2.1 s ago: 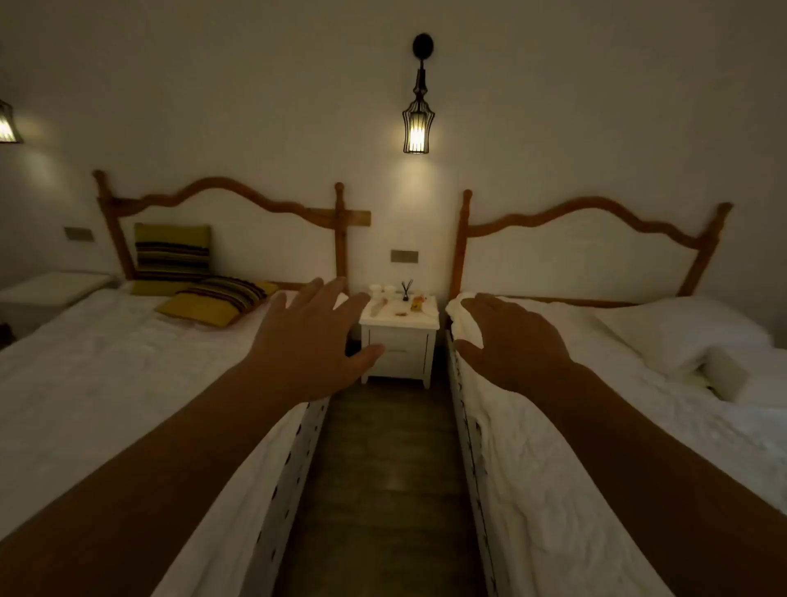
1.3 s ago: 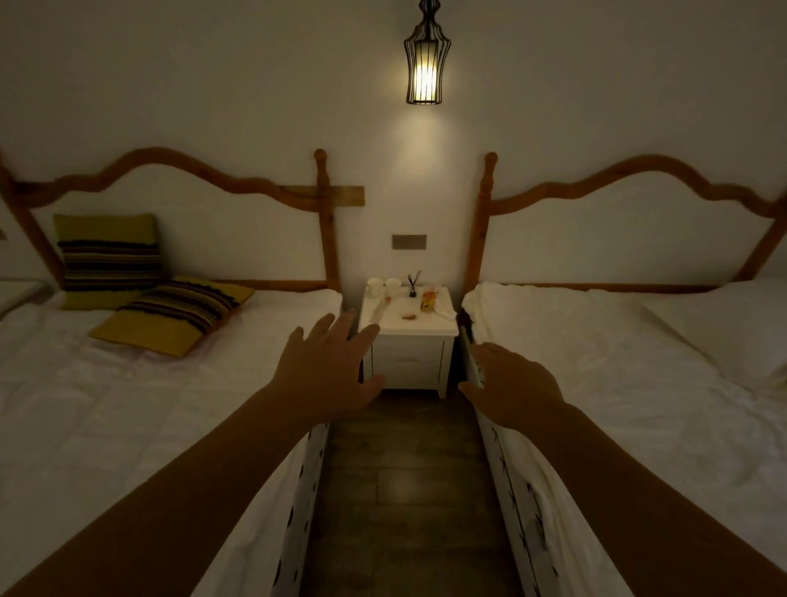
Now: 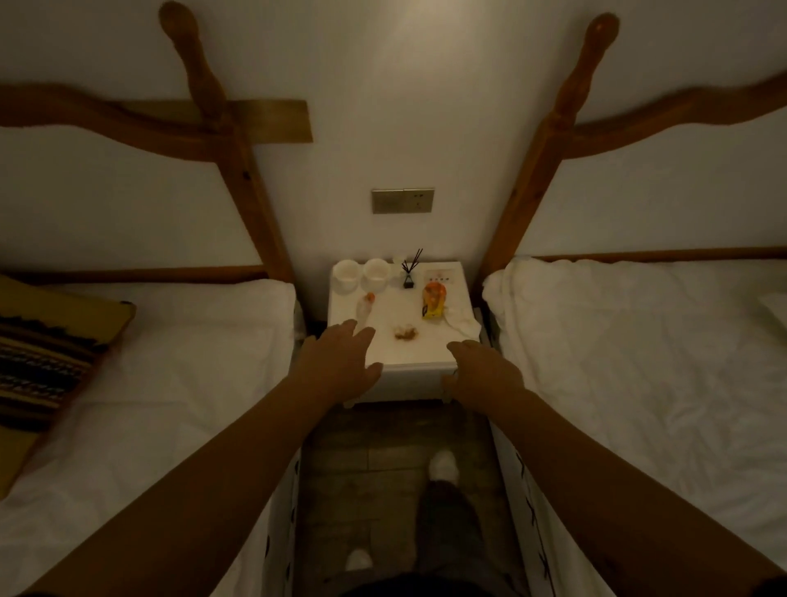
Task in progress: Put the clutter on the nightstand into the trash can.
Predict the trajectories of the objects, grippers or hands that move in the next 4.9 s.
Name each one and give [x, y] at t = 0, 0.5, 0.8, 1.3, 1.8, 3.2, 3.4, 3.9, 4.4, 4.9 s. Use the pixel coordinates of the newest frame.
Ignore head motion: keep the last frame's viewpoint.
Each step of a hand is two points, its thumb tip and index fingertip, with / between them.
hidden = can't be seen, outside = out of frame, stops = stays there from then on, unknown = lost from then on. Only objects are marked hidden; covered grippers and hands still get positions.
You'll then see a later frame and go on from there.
clear plastic bottle with orange cap: [364, 311] [364, 311] [364, 311] [364, 311] [364, 311] [271, 363] [210, 432] outside hidden hidden
orange snack wrapper with white tissue: [434, 300] [434, 300] [434, 300] [440, 300] [434, 307] [301, 333] [241, 384] outside hidden hidden
left hand: [384, 363]/[371, 328] [424, 309]/[416, 295] [437, 311]/[430, 297] [437, 297]/[441, 297] [399, 301]/[392, 294] [279, 370]/[247, 356] [227, 439]/[175, 433] outside unknown
right hand: [440, 377]/[449, 350] [457, 312]/[464, 301] [439, 310]/[460, 299] [442, 304]/[458, 303] [432, 307]/[442, 295] [316, 331]/[295, 331] [250, 385]/[227, 384] outside unknown

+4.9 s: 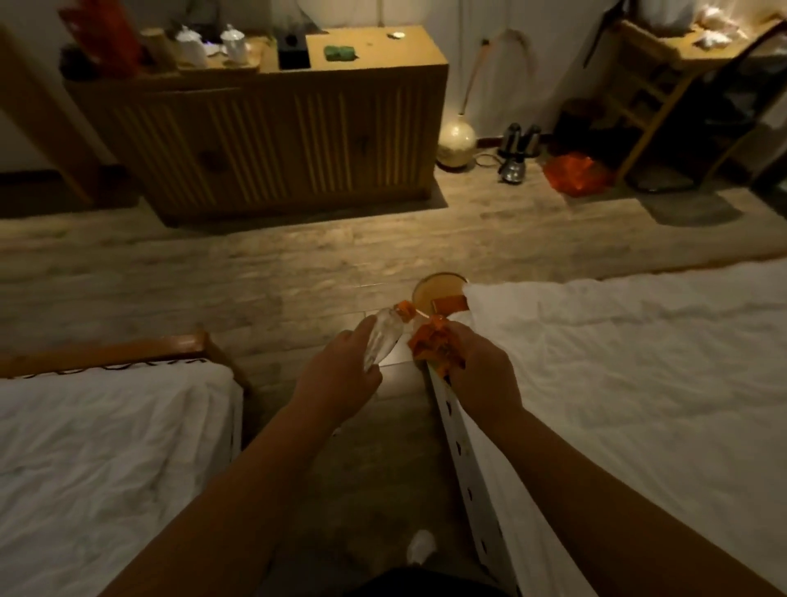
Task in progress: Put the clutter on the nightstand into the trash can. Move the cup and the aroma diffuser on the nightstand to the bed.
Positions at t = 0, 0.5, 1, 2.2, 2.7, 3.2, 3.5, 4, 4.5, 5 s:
clear plastic bottle with orange cap: [380, 342] [327, 186] [386, 117] [451, 242] hidden hidden hidden hidden hidden hidden
orange snack wrapper with white tissue: [437, 346] [398, 245] [435, 202] [436, 314] [445, 315] [445, 315] [445, 315] [445, 315] hidden hidden
left hand: [379, 364]/[370, 308] [336, 227]/[331, 186] [386, 159]/[393, 128] [441, 271]/[442, 273] [442, 283]/[445, 284] [458, 262]/[465, 263] [486, 220]/[507, 216] [507, 186]/[561, 179] [370, 275]/[457, 328] outside
right hand: [433, 355]/[442, 322] [386, 227]/[389, 206] [424, 173]/[433, 159] [448, 283]/[453, 291] [442, 290]/[449, 299] [455, 274]/[465, 283] [492, 239]/[505, 250] [498, 197]/[528, 233] [361, 281]/[352, 404] outside

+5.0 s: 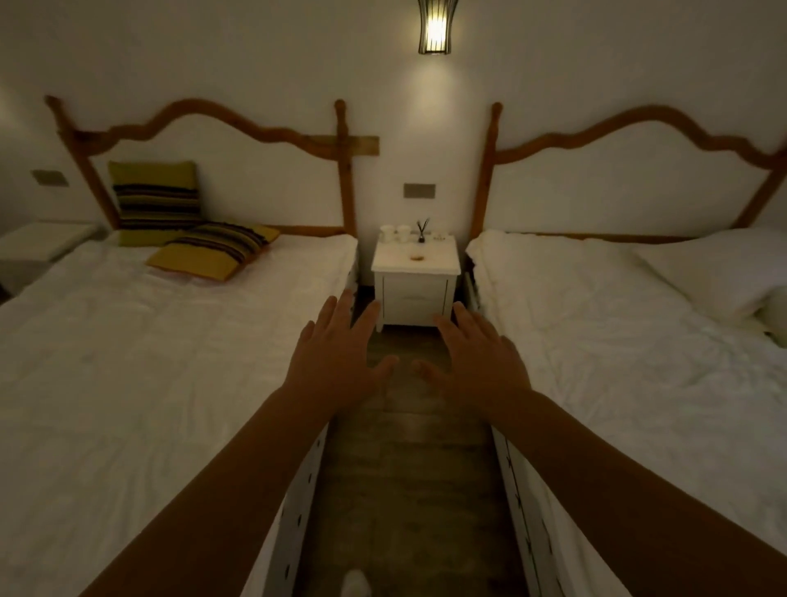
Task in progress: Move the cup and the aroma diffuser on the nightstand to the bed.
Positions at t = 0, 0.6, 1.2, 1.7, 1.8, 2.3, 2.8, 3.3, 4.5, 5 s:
white cup: [386, 233] [386, 233] [386, 233] [386, 233] [386, 233] [386, 233] [387, 236] [378, 237] [273, 298] [256, 332]
white cup: [403, 233] [403, 233] [403, 233] [403, 233] [403, 233] [403, 233] [401, 233] [394, 234] [281, 287] [265, 316]
left hand: [397, 354]/[372, 292] [377, 241]/[365, 206] [395, 198]/[384, 177] [385, 196]/[379, 186] [385, 200]/[379, 192] [392, 231]/[386, 221] [393, 239]/[392, 230] [384, 240]/[382, 233] [283, 302]/[265, 293] [270, 337]/[251, 330]
right hand: [410, 358]/[437, 309] [388, 244]/[409, 221] [409, 205]/[417, 188] [392, 205]/[400, 195] [391, 207]/[399, 198] [392, 237]/[396, 227] [398, 239]/[397, 231] [392, 243]/[388, 234] [289, 296]/[270, 289] [274, 321]/[254, 320]

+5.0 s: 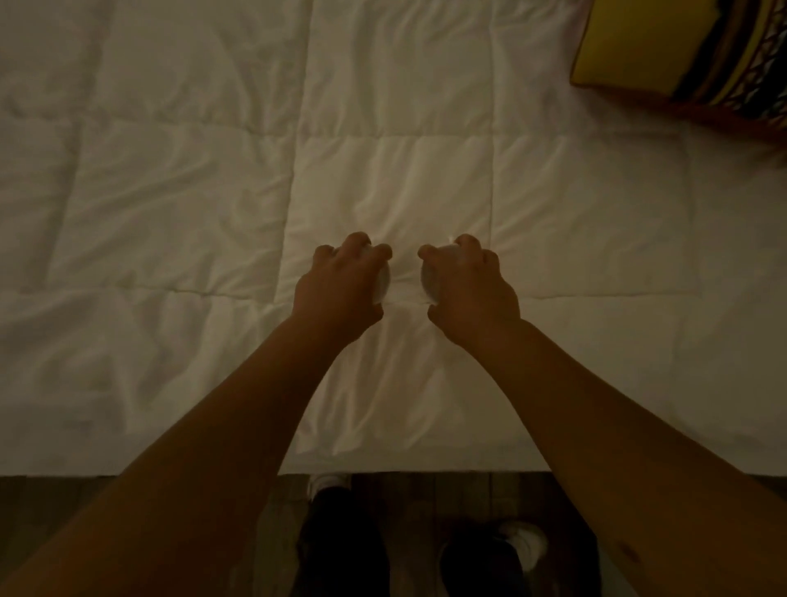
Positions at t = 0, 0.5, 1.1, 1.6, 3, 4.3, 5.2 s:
reed diffuser with white flower: outside outside outside outside outside [630, 307] [531, 289]
small white sign card: outside outside outside outside outside [696, 313] [590, 296]
left hand: [379, 308]/[385, 251] [396, 311]/[390, 236] [640, 323]/[623, 252] outside outside [641, 313]/[631, 292] [542, 313]/[522, 269]
right hand: [437, 302]/[423, 246] [423, 305]/[425, 233] [599, 336]/[658, 278] outside outside [697, 316]/[690, 315] [580, 313]/[582, 270]

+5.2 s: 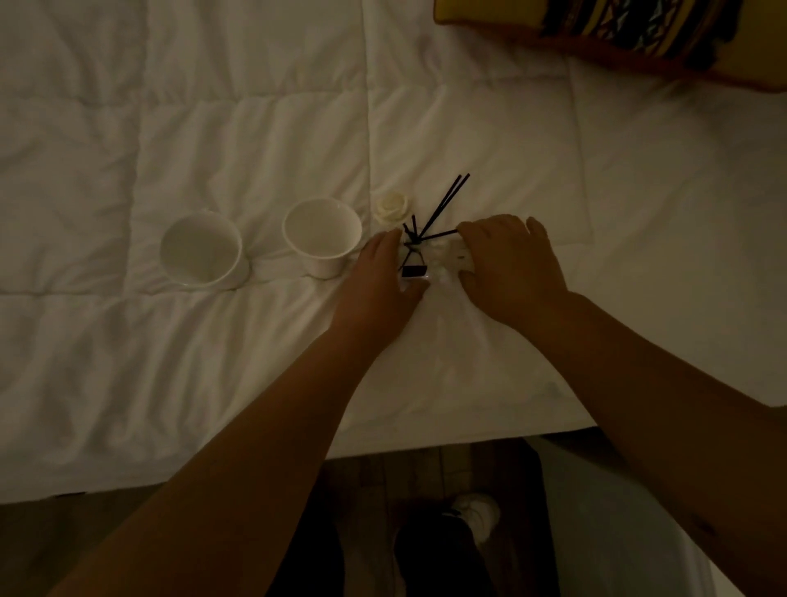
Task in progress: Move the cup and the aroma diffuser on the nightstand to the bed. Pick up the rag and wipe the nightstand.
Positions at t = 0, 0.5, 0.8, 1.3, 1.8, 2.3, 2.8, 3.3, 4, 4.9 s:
small white sign card: [473, 254] [480, 226] [480, 226] [480, 226] [480, 226] hidden hidden hidden hidden hidden
left hand: [424, 276]/[401, 232] [375, 284]/[364, 231] [253, 123]/outside unknown
right hand: [464, 273]/[464, 227] [483, 260]/[503, 189] [482, 173]/[532, 14] unknown

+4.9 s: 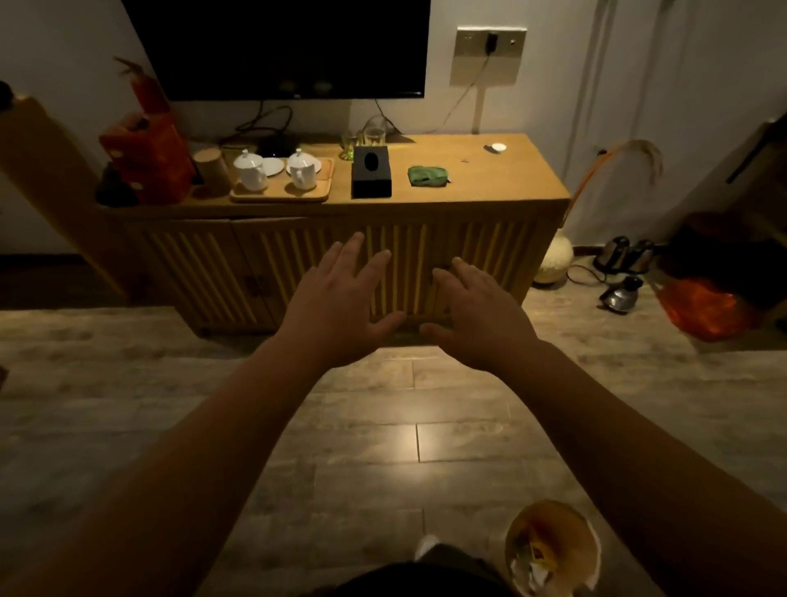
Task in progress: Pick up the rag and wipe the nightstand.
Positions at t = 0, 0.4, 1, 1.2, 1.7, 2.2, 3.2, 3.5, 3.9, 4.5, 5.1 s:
green rag: [428, 176] [428, 176] [428, 176] [428, 176] [424, 173] [427, 182] [457, 137] [481, 145] [518, 206] [519, 536] hidden
left hand: [400, 314]/[381, 248] [394, 193]/[384, 155] [411, 150]/[408, 130] [423, 156]/[419, 142] [426, 183]/[424, 169] [422, 184]/[420, 180] [449, 135]/[452, 126] [477, 139]/[484, 128] [521, 195]/[530, 190] [554, 513]/[564, 518] unknown
right hand: [418, 327]/[436, 267] [405, 203]/[416, 166] [419, 161]/[428, 143] [428, 161]/[434, 146] [430, 181]/[428, 168] [428, 182]/[430, 179] [460, 147]/[462, 138] [482, 150]/[486, 148] [518, 212]/[522, 203] [510, 572]/[536, 579] unknown

